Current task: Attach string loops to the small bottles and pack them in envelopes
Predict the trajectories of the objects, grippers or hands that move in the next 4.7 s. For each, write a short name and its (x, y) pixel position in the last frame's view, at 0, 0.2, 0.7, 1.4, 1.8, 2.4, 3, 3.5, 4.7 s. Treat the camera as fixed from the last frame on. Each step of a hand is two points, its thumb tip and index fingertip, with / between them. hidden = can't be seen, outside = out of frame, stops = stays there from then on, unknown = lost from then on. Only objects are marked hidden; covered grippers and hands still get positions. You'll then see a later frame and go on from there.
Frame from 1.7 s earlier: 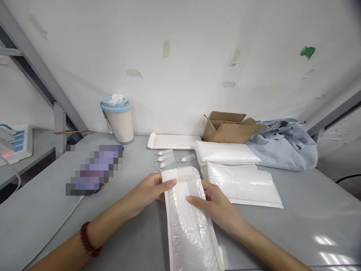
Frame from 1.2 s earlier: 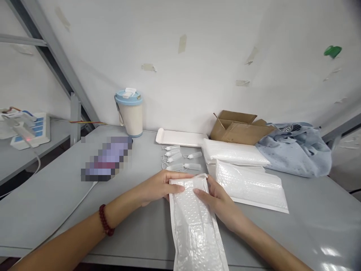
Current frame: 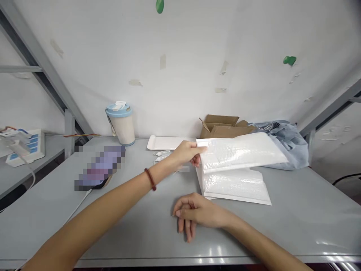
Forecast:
white bubble envelope: (240, 152) (226, 150) stops
white bubble envelope: (169, 143) (169, 143) (176, 142) (170, 137) (167, 136) (188, 180) (189, 190) (198, 196) (201, 198)
left hand: (207, 151)/(200, 160) (199, 140)/(198, 150) (176, 149)/(174, 147) (165, 138)/(165, 140) (161, 134)/(162, 137) (174, 198)/(181, 196) (165, 177)/(172, 172) (175, 188)/(174, 190) (167, 185)/(167, 189)
right hand: (173, 214)/(176, 217) (180, 193)/(183, 202) (179, 212)/(184, 218) (181, 204)/(184, 212) (182, 198)/(186, 207) (193, 193)/(185, 185) (187, 202)/(179, 175) (185, 206)/(179, 179) (187, 200)/(180, 178)

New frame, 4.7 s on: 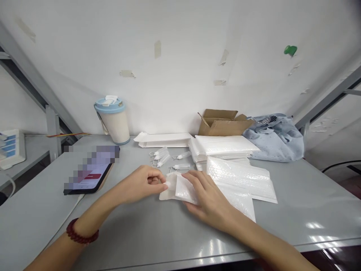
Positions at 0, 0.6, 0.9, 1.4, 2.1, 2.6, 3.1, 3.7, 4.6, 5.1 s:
white bubble envelope: (208, 197) (216, 189) (215, 188) (215, 191) (215, 195) (211, 194) (209, 197) (197, 195) (209, 192) (254, 191)
small clear bottle with string loop: (182, 167) (169, 170) (163, 171) (163, 172) hidden hidden hidden hidden hidden hidden
left hand: (168, 185)/(168, 188) (168, 175)/(177, 174) (167, 171)/(169, 174) (168, 169)/(167, 171) (174, 181)/(178, 185) (177, 179)/(175, 178) (180, 192)/(172, 192) (165, 177)/(164, 180) (166, 180)/(179, 174) (205, 183)/(205, 190)
right hand: (190, 198)/(182, 177) (199, 181)/(198, 162) (197, 182)/(197, 163) (195, 188)/(192, 168) (192, 195)/(185, 176) (194, 196)/(187, 176) (190, 202)/(182, 183) (172, 232)/(168, 196) (197, 194)/(184, 187) (202, 192)/(193, 189)

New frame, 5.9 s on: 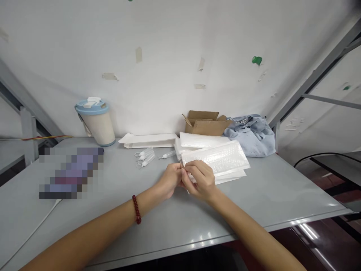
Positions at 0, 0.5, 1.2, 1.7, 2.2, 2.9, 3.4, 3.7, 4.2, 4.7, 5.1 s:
white bubble envelope: (148, 139) (148, 139) (144, 138) (160, 151) (146, 178) (175, 210) (181, 212) (180, 211) (182, 211) stops
small clear bottle with string loop: (148, 160) (148, 160) (148, 160) (148, 160) (148, 160) (148, 160) (148, 160) (148, 160) (146, 168) hidden hidden
left hand: (190, 174)/(187, 176) (174, 157)/(172, 163) (142, 142)/(144, 145) (130, 150)/(131, 143) (123, 164)/(126, 162) (153, 186)/(156, 190) (153, 178)/(144, 186) (141, 169)/(139, 171) (135, 160)/(133, 167) (156, 186)/(156, 198) (147, 178)/(156, 183)
right hand: (184, 170)/(184, 176) (187, 163)/(188, 167) (179, 173)/(175, 165) (184, 171)/(173, 162) (162, 216)/(151, 184) (161, 214)/(157, 181) (166, 207)/(156, 188) (165, 202)/(159, 181) (166, 201)/(162, 177) stops

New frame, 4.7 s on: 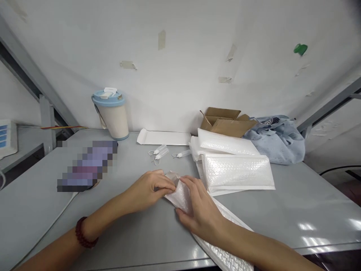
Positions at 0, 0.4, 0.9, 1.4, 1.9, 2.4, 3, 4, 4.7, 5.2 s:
white bubble envelope: (206, 221) (205, 222) (204, 221) (204, 222) (207, 223) (206, 224) (207, 224) (209, 225) (209, 225) (193, 217)
small clear bottle with string loop: (184, 154) (184, 154) (185, 154) (165, 174) hidden hidden hidden hidden hidden hidden
left hand: (173, 189)/(173, 201) (163, 178)/(173, 184) (178, 154)/(177, 159) (156, 170)/(155, 174) (169, 184)/(175, 189) (165, 187)/(169, 191) (169, 184)/(167, 194) (182, 196)/(170, 198) (184, 191)/(173, 192) (168, 171)/(169, 174)
right hand: (182, 208)/(178, 180) (181, 207)/(178, 178) (180, 209)/(179, 177) (180, 207)/(180, 177) (180, 210)/(179, 179) (178, 213)/(177, 180) (179, 214)/(176, 184) (179, 211)/(176, 184) (176, 212)/(176, 181) (171, 222)/(169, 187)

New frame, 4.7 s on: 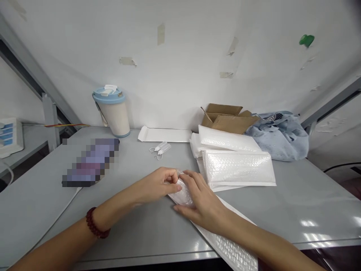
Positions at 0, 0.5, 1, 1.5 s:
white bubble envelope: (209, 219) (193, 211) (193, 211) (194, 215)
left hand: (184, 186)/(174, 187) (169, 168)/(169, 170) (165, 169)/(164, 160) (158, 194)/(174, 179)
right hand: (177, 206)/(177, 176) (172, 216)/(170, 183) (172, 212)/(169, 183) (173, 209)/(172, 180)

